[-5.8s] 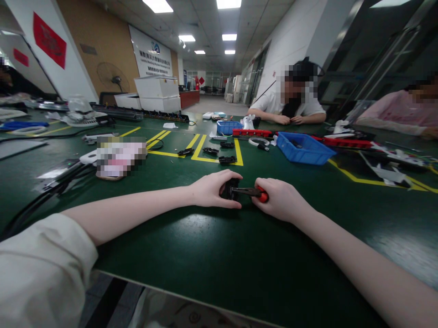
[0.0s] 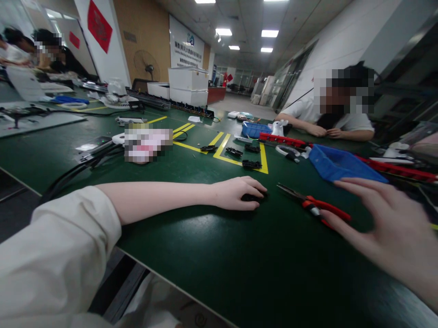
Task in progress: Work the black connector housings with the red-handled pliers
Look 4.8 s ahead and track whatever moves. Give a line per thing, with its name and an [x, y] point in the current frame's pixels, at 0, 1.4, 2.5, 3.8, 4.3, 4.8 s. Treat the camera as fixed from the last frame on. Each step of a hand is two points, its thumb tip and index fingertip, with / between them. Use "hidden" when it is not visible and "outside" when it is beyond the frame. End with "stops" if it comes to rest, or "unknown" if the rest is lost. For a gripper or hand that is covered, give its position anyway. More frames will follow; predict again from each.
red-handled needle-nose pliers: [309, 202] [311, 210] [301, 217] [295, 222] [296, 224] [294, 221]
black connector housing: [253, 196] [257, 198] [256, 201] [253, 204] stops
left hand: [258, 206]/[267, 203] [257, 205]/[263, 204] [256, 209]/[262, 208] [260, 220]/[249, 203] stops
right hand: [331, 218]/[341, 190] [318, 225]/[318, 203] [310, 228]/[307, 210] [302, 235]/[299, 219] [305, 237]/[300, 219] [300, 235]/[297, 215]

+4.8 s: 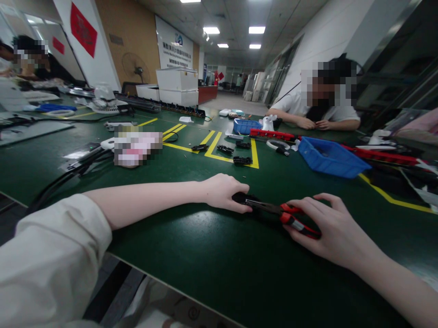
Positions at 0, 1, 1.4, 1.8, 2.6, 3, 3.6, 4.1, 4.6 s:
left hand: [251, 212]/[238, 200] [252, 213]/[240, 201] [251, 213]/[241, 201] [252, 214]/[241, 200] [251, 215]/[240, 201] [251, 216]/[240, 203] [249, 216]/[243, 201] [250, 219]/[241, 203] [248, 221]/[247, 206]
right hand: [289, 224]/[285, 206] [291, 222]/[287, 208] [289, 221]/[286, 208] [294, 226]/[290, 212] [291, 229]/[284, 209] [297, 227]/[287, 208] [292, 231]/[286, 214] [288, 231]/[282, 215] [288, 234]/[281, 214]

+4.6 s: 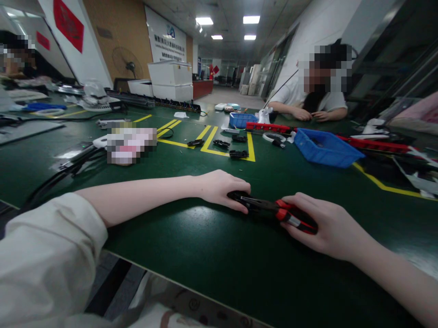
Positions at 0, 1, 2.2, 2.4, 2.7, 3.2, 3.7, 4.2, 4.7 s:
red-handled needle-nose pliers: [279, 210] [284, 207] [285, 198] [285, 198] [283, 199] stops
left hand: [245, 213]/[244, 199] [244, 214]/[259, 202] [239, 202]/[258, 193] [244, 211]/[258, 195] [245, 213]/[257, 198] [244, 217]/[256, 202] stops
right hand: [284, 223]/[277, 204] [294, 209]/[287, 192] [292, 207]/[284, 185] [292, 207]/[284, 185] [290, 208]/[282, 188] [290, 209]/[279, 191] [289, 209]/[281, 192] [289, 208]/[283, 189] [290, 207]/[284, 190]

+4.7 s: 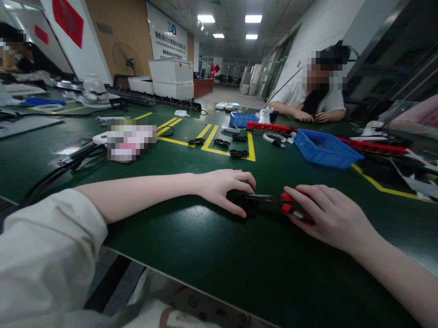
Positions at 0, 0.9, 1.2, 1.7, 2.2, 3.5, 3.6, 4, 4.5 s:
left hand: [244, 217]/[253, 200] [243, 218]/[253, 199] [242, 217]/[257, 197] [246, 214]/[252, 200] [244, 216]/[256, 199] [245, 215]/[256, 199] [245, 215]/[256, 199] [246, 215]/[259, 193] [246, 213]/[266, 168]

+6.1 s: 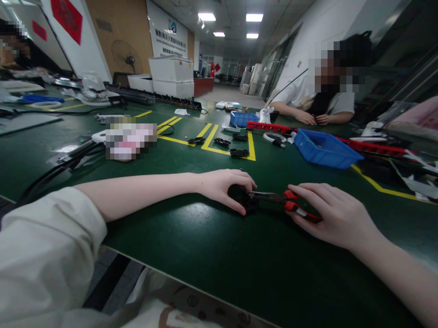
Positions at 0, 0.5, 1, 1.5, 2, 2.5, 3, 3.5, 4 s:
left hand: [243, 215]/[248, 199] [244, 215]/[249, 198] [245, 214]/[250, 198] [244, 212]/[251, 197] [245, 211]/[254, 189] [245, 211]/[258, 189] [245, 212]/[256, 191] [244, 214]/[254, 196] [245, 214]/[253, 197]

